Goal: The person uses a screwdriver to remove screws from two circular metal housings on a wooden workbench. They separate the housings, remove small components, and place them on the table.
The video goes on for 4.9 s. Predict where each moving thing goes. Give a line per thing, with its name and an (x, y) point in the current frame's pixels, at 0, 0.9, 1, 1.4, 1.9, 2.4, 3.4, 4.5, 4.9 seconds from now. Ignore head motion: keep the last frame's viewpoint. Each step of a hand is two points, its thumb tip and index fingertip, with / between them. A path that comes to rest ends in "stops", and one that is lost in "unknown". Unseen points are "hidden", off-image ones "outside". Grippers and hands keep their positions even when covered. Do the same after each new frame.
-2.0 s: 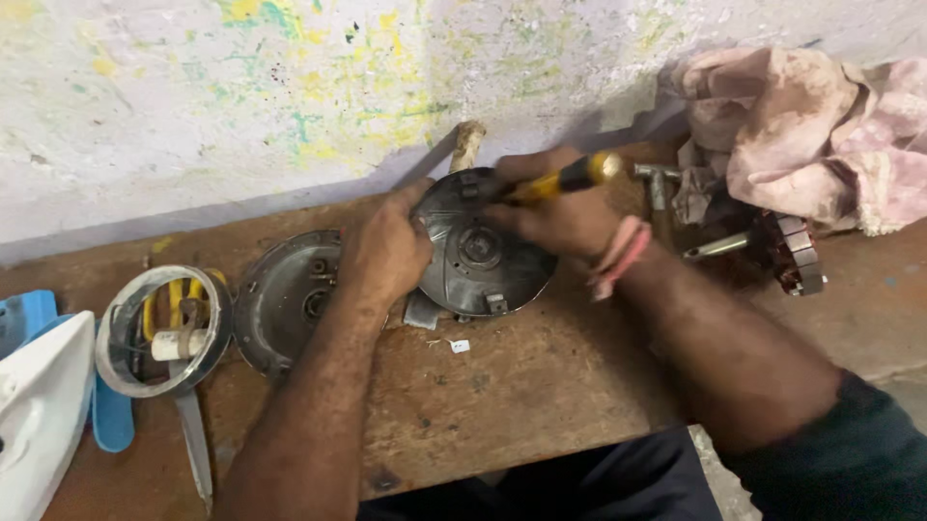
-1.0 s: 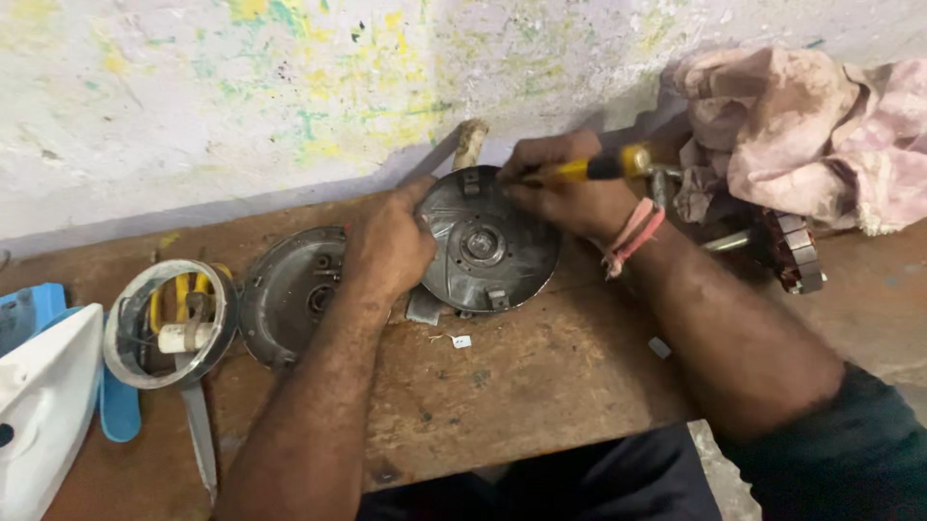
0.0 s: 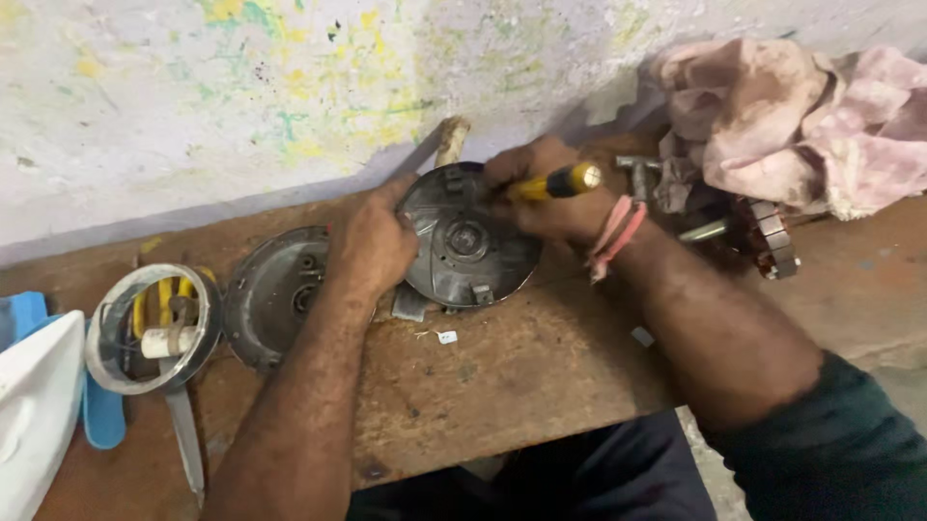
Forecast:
yellow and black screwdriver: (530, 188) (537, 176) (536, 182) (533, 178) (533, 177) (540, 172) (504, 199) (540, 153) (542, 154)
round dark metal housing with inner tabs: (466, 236) (467, 234) (467, 232) (468, 234) (467, 234) (467, 233) (467, 233) (477, 221) (468, 207)
left hand: (400, 214)/(410, 168) (404, 217)/(412, 170) (405, 217)/(411, 169) (401, 214)/(411, 171) (402, 219)/(410, 171) (401, 215)/(409, 169) (404, 216)/(416, 171) (437, 212)/(406, 163) (468, 201)/(404, 121)
right hand: (490, 206)/(477, 191) (496, 195)/(488, 180) (501, 203)/(484, 190) (488, 189)/(489, 179) (494, 203)/(481, 193) (489, 204)/(484, 196) (466, 202)/(449, 187) (497, 149)/(494, 130) (502, 137)/(503, 130)

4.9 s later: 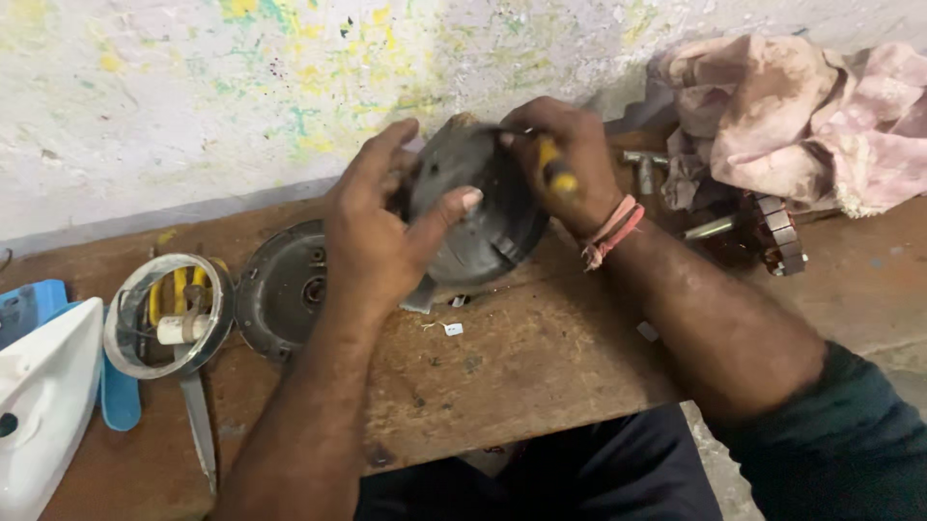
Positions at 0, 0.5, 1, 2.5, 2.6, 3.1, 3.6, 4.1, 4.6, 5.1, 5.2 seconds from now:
yellow and black screwdriver: (547, 153) (634, 80) (631, 139) hidden (612, 233) (612, 241) (612, 250) (596, 272) (580, 294) (584, 287) (585, 285)
round dark metal housing with inner tabs: (475, 205) (456, 189) (471, 208) (487, 204) (491, 198) (501, 205) (498, 203) (503, 207) (492, 206) stops
left hand: (475, 198)/(413, 121) (431, 196)/(407, 107) (450, 180)/(428, 113) (477, 185)/(499, 124) (476, 186)/(497, 130) (486, 181)/(502, 130) (477, 188)/(498, 136) (481, 184)/(500, 137) (484, 192)/(504, 141) stops
right hand: (508, 138)/(509, 131) (575, 72)/(550, 94) (588, 149)/(598, 38) (549, 243)/(532, 229) (558, 232)/(550, 222) (549, 256)/(553, 261) (567, 238)/(551, 216) (544, 274)/(538, 266) (540, 283)/(535, 271) (521, 316)/(498, 298) (532, 292)/(527, 285)

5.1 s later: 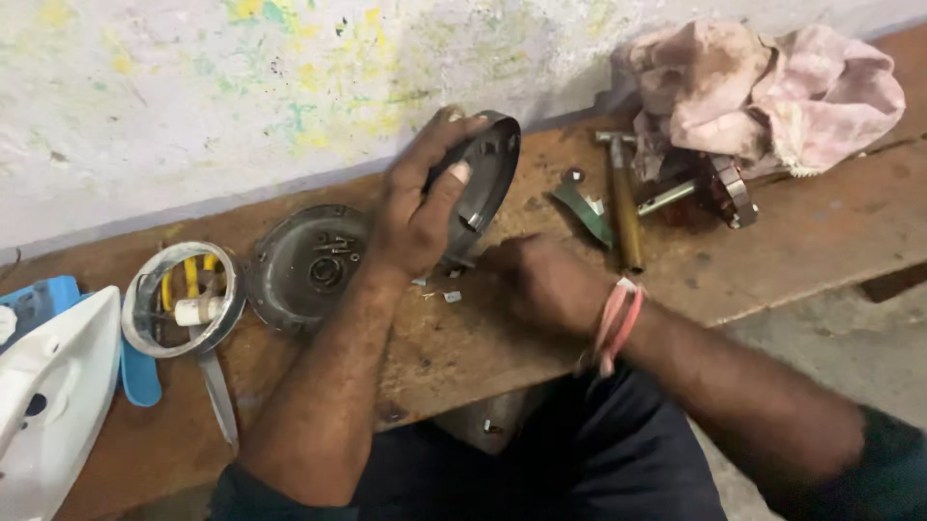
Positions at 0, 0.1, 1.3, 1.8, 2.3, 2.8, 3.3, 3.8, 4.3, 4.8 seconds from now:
yellow and black screwdriver: (555, 256) (556, 255) hidden (556, 251) (607, 160) (555, 150) (552, 141) (544, 152) (542, 161) (524, 185)
round dark metal housing with inner tabs: (472, 181) (468, 180) (473, 184) (451, 183) (428, 196) (430, 207) stops
left hand: (461, 168)/(476, 122) (460, 168)/(474, 123) (457, 170)/(474, 128) (433, 164)/(435, 122) (385, 153)/(389, 124) (392, 171)/(391, 142) (385, 180)/(384, 150) (385, 178)/(384, 150) (385, 183)/(388, 147) (387, 180)/(391, 144)
right hand: (501, 282)/(480, 269) (510, 264)/(505, 259) (511, 273)/(511, 268) (519, 233)/(501, 194) (565, 123)/(540, 78) (501, 181)/(496, 170) (491, 187)/(493, 180) (488, 193)/(491, 185) (490, 189)/(491, 180) (485, 199)/(483, 189)

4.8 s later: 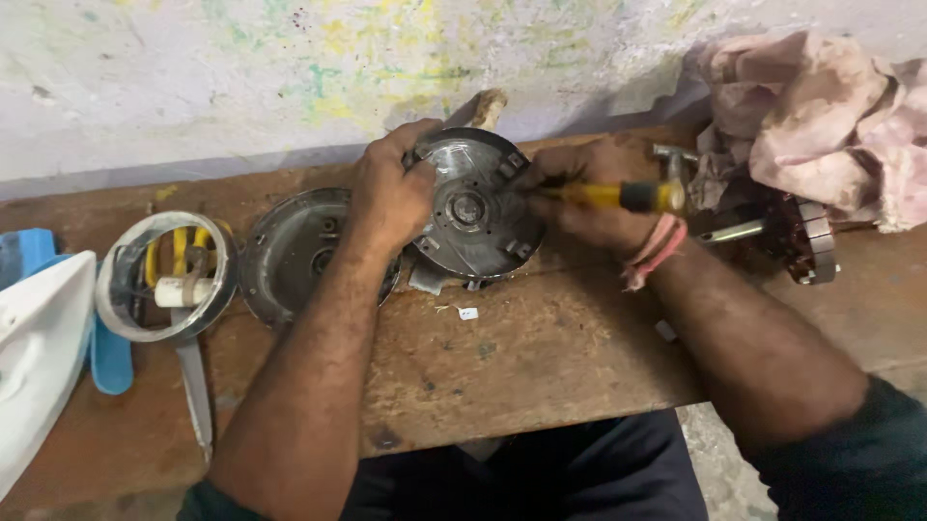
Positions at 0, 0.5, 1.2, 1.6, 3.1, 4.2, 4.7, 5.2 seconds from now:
yellow and black screwdriver: (584, 192) (576, 206) (568, 197) (598, 191) (674, 129) (596, 166) (593, 165) (595, 150)
round dark metal housing with inner tabs: (468, 205) (470, 205) (468, 204) (473, 206) (475, 210) (484, 216) stops
left hand: (424, 165)/(433, 122) (427, 163)/(434, 121) (428, 164)/(432, 123) (430, 164)/(437, 124) (435, 161)/(436, 121) (441, 171)/(442, 136) stops
right hand: (535, 203)/(534, 190) (533, 203)/(519, 184) (537, 207)/(519, 183) (526, 210)/(510, 197) (579, 136)/(578, 143) (525, 171)/(531, 157) stops

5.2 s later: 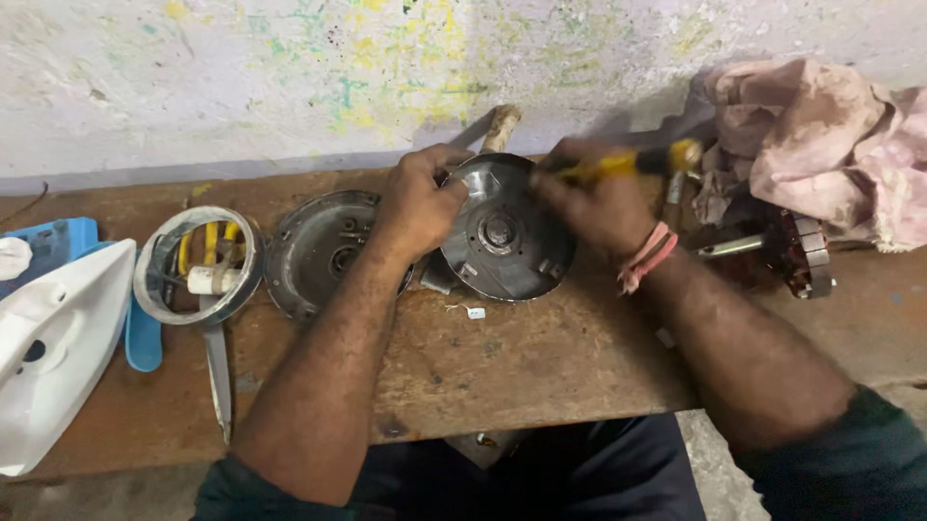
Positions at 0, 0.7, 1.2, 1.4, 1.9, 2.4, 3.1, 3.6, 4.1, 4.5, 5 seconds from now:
yellow and black screwdriver: (603, 168) (610, 160) (594, 176) (595, 175) (598, 190) (610, 186) (583, 216) (586, 216) (579, 204) (604, 204) (589, 204)
left hand: (460, 185)/(464, 155) (461, 188)/(464, 160) (465, 189)/(467, 163) (466, 189)/(470, 163) (466, 192)/(471, 167) (470, 191)/(474, 160) (470, 196)/(472, 170) (469, 193)/(471, 167) (472, 189)/(478, 169) (472, 190)/(478, 170) (473, 192)/(473, 162)
right hand: (537, 182)/(541, 176) (535, 179)/(540, 171) (530, 180)/(531, 170) (533, 181)/(537, 173) (539, 191)/(539, 182) (538, 189)/(538, 177) (526, 218)/(521, 203) (532, 231)/(519, 206) (537, 210)/(525, 193) (544, 219)/(530, 203) (539, 203)/(531, 188)

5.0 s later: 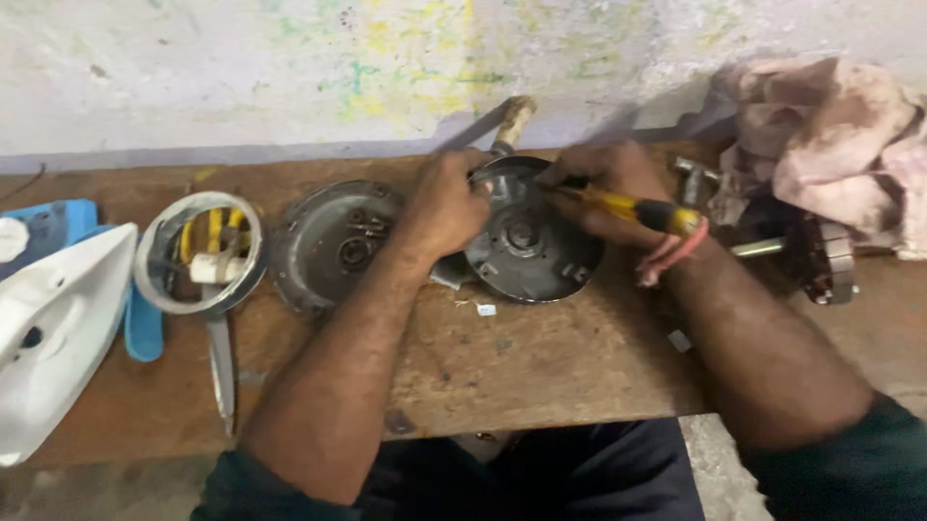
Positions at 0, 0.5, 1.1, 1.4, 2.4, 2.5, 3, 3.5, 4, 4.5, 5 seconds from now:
yellow and black screwdriver: (608, 203) (595, 201) (599, 187) (720, 148) (675, 164) (670, 165) (681, 155) (658, 180) (570, 233) (589, 214) (574, 221)
left hand: (488, 185)/(489, 154) (483, 180)/(491, 154) (480, 176)/(489, 150) (485, 179)/(492, 149) (533, 204)/(529, 195) (518, 198)/(519, 189) (427, 152)/(390, 124) (451, 160)/(442, 108) (470, 193)/(478, 170) (476, 185)/(477, 163) (473, 187)/(481, 173)
right hand: (556, 199)/(549, 183) (536, 203)/(533, 179) (549, 204)/(548, 191) (628, 149)/(611, 154) (623, 170)/(591, 171) (623, 168)/(591, 174) (610, 161)/(590, 159) (576, 185)/(569, 180) (529, 238)/(514, 218) (534, 235)/(524, 220) (549, 237)/(525, 215)

